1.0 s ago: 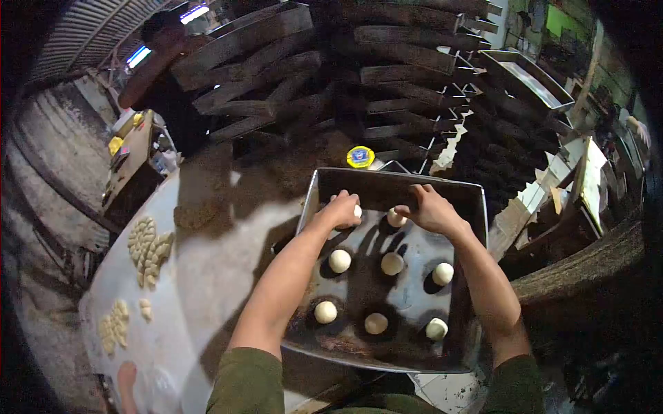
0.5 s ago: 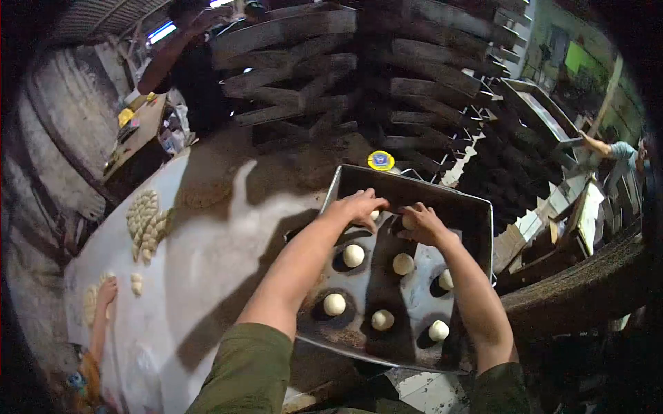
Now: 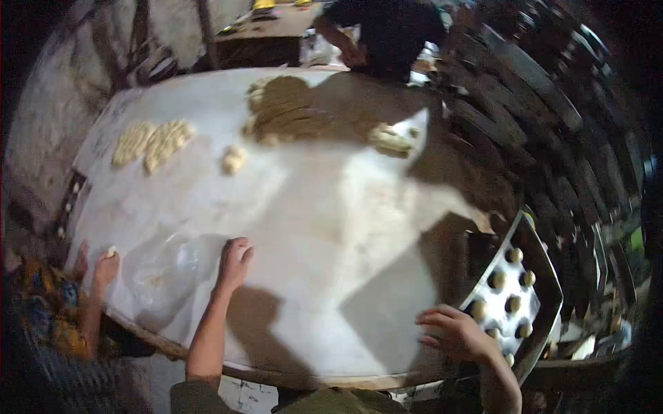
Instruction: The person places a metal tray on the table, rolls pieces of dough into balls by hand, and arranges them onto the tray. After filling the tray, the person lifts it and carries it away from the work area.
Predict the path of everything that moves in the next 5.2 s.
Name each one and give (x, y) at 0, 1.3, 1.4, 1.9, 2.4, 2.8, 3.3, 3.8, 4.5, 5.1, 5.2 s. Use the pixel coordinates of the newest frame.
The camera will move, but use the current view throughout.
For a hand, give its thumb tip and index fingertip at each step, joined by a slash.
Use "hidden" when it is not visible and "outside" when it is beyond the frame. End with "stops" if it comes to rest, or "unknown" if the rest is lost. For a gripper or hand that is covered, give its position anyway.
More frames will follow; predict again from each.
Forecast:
small pale dough piece: hidden (327, 375) (329, 396) (290, 331) (286, 318) (268, 313) (265, 345) (248, 333) (279, 347) (260, 336) (295, 329)
small pale dough piece: hidden (376, 301) (416, 293) (346, 337) (329, 333) (334, 324) (331, 359) (365, 345) (344, 352) (393, 335) (360, 322)
left hand: (258, 250)/(252, 239) (325, 374)/(321, 367) (323, 387)/(318, 381) (298, 324)/(292, 323) (297, 317)/(290, 317) (281, 319)/(273, 311) (278, 337)/(272, 336) (264, 327)/(257, 325) (290, 340)/(283, 338) (278, 328)/(271, 328) (305, 327)/(299, 327)
right hand: (423, 336)/(423, 317) (392, 284)/(391, 286) (417, 286)/(414, 286) (341, 335)/(342, 326) (320, 329)/(325, 325) (324, 325)/(329, 319) (329, 352)/(328, 344) (347, 341)/(348, 333) (339, 348)/(338, 341) (371, 332)/(373, 325) (351, 324)/(351, 319)

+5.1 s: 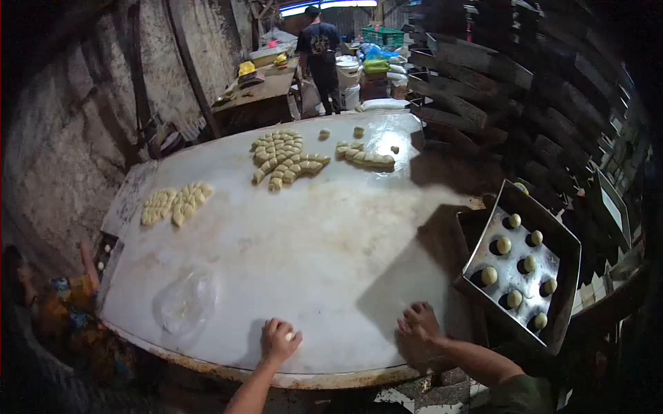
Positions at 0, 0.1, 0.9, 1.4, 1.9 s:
small pale dough piece: (288, 336) (319, 325) (329, 322) (325, 330) (325, 330)
small pale dough piece: (413, 321) (379, 314) (396, 316) (486, 320) (552, 256)
left hand: (304, 330)/(298, 331) (329, 324)/(323, 325) (339, 322)/(332, 321) (319, 332)/(315, 324) (348, 409)/(343, 399)
right hand: (392, 322)/(393, 316) (371, 318)/(371, 313) (386, 316)/(392, 312) (490, 327)/(486, 315) (549, 252)/(550, 250)

